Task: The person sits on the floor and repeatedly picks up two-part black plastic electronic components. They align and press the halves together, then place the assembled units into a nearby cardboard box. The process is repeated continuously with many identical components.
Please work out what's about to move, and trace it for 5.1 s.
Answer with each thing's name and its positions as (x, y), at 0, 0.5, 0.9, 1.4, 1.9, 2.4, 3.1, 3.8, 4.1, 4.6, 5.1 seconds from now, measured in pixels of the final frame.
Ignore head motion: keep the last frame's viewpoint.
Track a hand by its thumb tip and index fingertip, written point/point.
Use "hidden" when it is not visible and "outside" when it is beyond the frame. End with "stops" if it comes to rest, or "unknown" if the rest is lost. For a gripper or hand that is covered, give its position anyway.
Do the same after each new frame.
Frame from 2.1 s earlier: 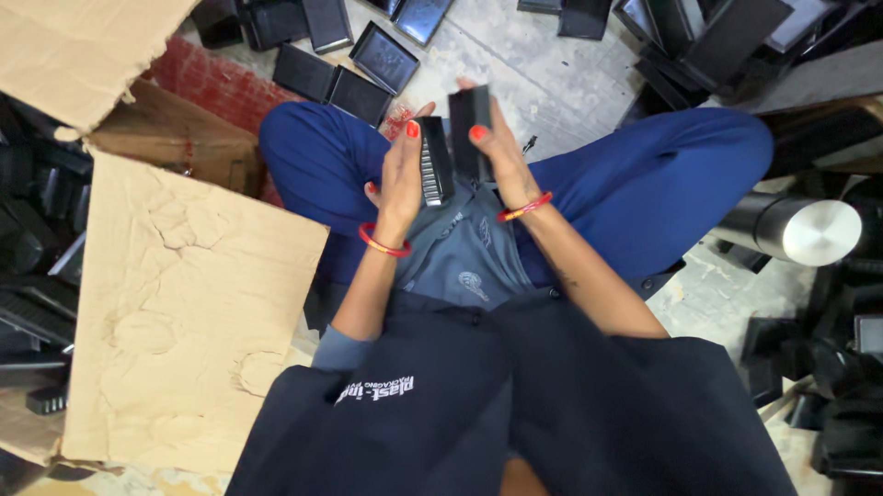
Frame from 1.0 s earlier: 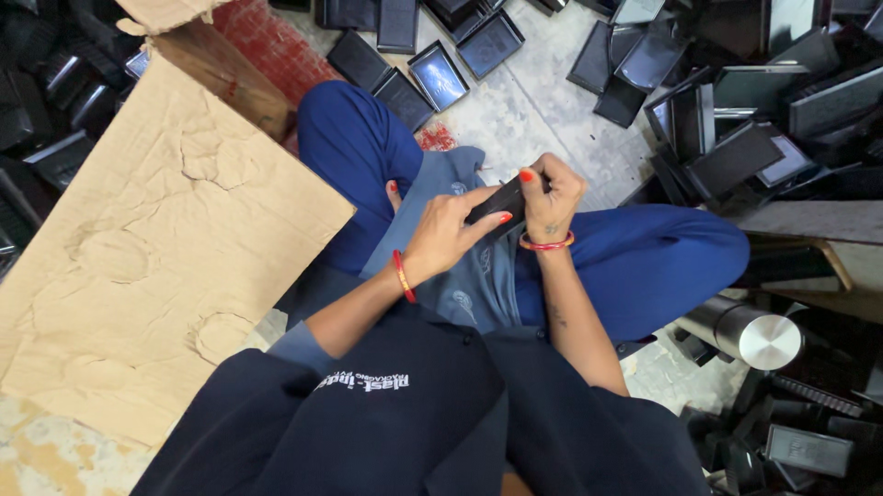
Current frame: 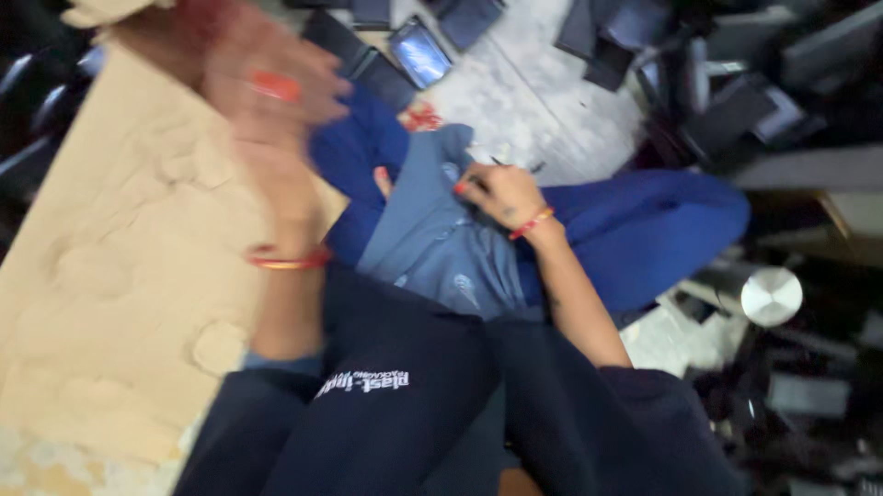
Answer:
black plastic case half: hidden (599, 61) (625, 27) (493, 131) (503, 113) (523, 101) (488, 113) (460, 122) (480, 133) (478, 156) hidden
black plastic case half: (421, 54) (421, 54) (421, 54) (421, 54) (421, 54) (468, 121) (449, 148) (450, 118) (478, 133) (476, 158) hidden
left hand: (255, 101)/(281, 69) (456, 146)/(459, 122) (470, 161)/(470, 135) (464, 144)/(455, 128) (468, 83)/(469, 49) (432, 101)/(437, 96) (434, 105)/(451, 96) (441, 94)/(449, 77) (493, 140)/(473, 91) (465, 159)/(465, 148) unknown
right hand: (467, 187)/(469, 184) (568, 73)/(576, 55) (602, 58)/(623, 33) (526, 126)/(509, 112) (514, 106)/(517, 85) (533, 97)/(541, 86) (487, 107)/(494, 74) (458, 127)/(461, 93) (488, 108)/(487, 95) (528, 98)/(491, 112) (469, 130)/(461, 130)

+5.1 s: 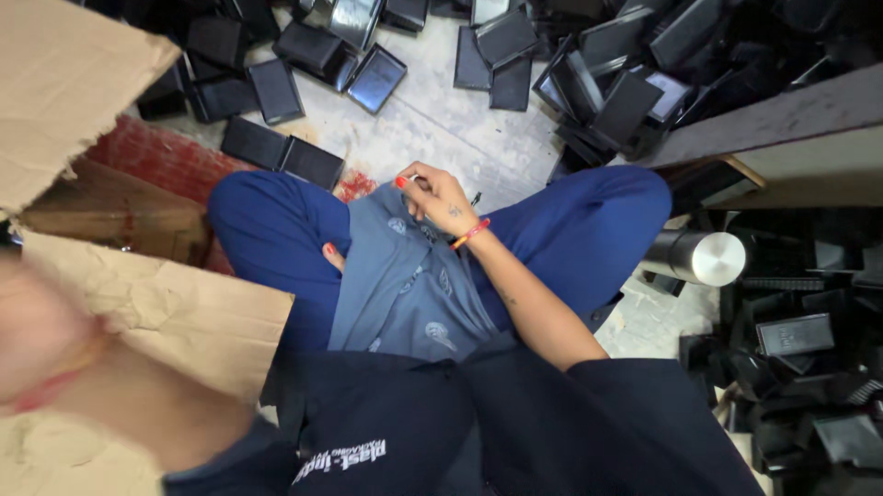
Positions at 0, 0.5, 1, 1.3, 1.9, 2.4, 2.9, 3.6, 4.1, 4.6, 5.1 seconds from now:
ribbed black plastic case half: (505, 37) (506, 35) (459, 88) (422, 174) (413, 176) (425, 183) (436, 182) (433, 181) (442, 172) hidden hidden
black plastic case half: (472, 59) (472, 59) (472, 59) (472, 59) (501, 53) (433, 171) (445, 175) (435, 176) (446, 172) hidden hidden
right hand: (405, 182)/(399, 184) (495, 87)/(490, 43) (479, 120)/(472, 64) (453, 187)/(465, 159) (515, 56)/(523, 13) (458, 174)/(467, 132) (472, 173)/(473, 137) (459, 187)/(464, 145) (461, 165)/(466, 147) (459, 149)/(449, 142) (449, 163)/(444, 148)

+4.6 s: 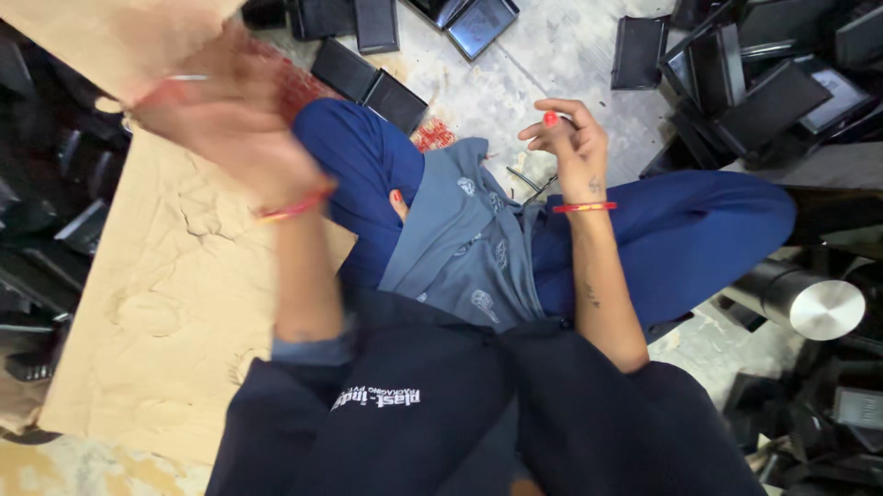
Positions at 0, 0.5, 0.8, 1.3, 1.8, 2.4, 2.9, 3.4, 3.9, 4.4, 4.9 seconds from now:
ribbed black plastic case half: (395, 102) (390, 92) (498, 153) (484, 139) (474, 131) (467, 124) (476, 126) (490, 155) (500, 133) (482, 142) hidden
black plastic case half: hidden hidden hidden hidden hidden hidden (624, 37) (507, 156) (514, 133) (492, 143) hidden
black plastic case half: hidden hidden hidden hidden hidden outside (616, 12) (595, 43) stops
left hand: (176, 107)/(181, 37) (437, 106)/(426, 74) (459, 144)/(461, 95) (472, 122)/(489, 107) (448, 111)/(473, 80) (418, 110)/(467, 95) (439, 105)/(480, 92) (473, 127)/(500, 117) (496, 155)/(491, 121) (475, 160)/(464, 136) (241, 128)/(245, 94)
right hand: (551, 116)/(542, 105) (536, 129)/(534, 111) (501, 162)/(513, 130) (468, 140)/(473, 133) outside outside (614, 69)/(652, 17) (505, 169)/(521, 113) (491, 156)/(513, 101) (493, 135)/(497, 111) outside

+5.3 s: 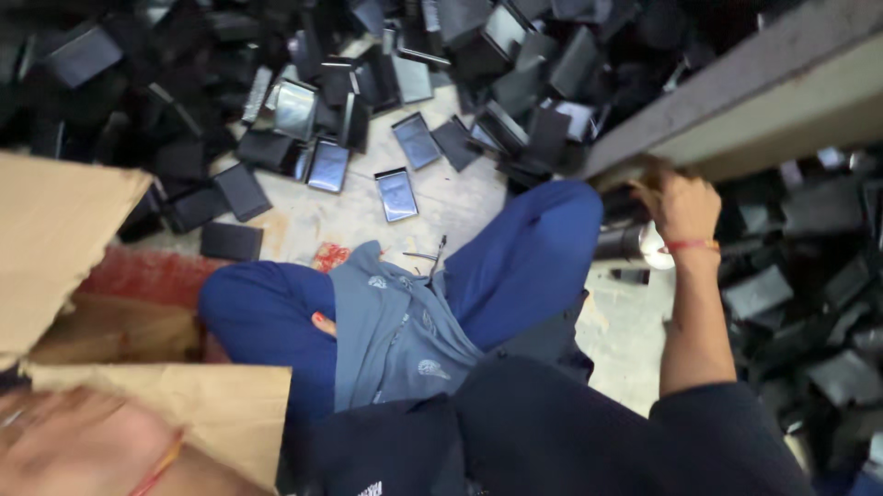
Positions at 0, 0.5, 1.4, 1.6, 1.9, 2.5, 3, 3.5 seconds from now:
smartphone in brown case: (628, 186) (543, 239) (412, 287) (411, 289) (410, 290) (420, 292) stops
left hand: (8, 435)/outside (474, 258)/(501, 226) (361, 274)/(427, 252) (360, 277)/(423, 253) (359, 278)/(424, 255) (373, 280)/(429, 257) stops
right hand: (632, 187)/(654, 172) (593, 207)/(591, 188) (445, 236)/(421, 226) (439, 249)/(417, 229) (438, 250)/(416, 230) (435, 242)/(413, 231) (429, 276)/(411, 238) (433, 256)/(410, 235)

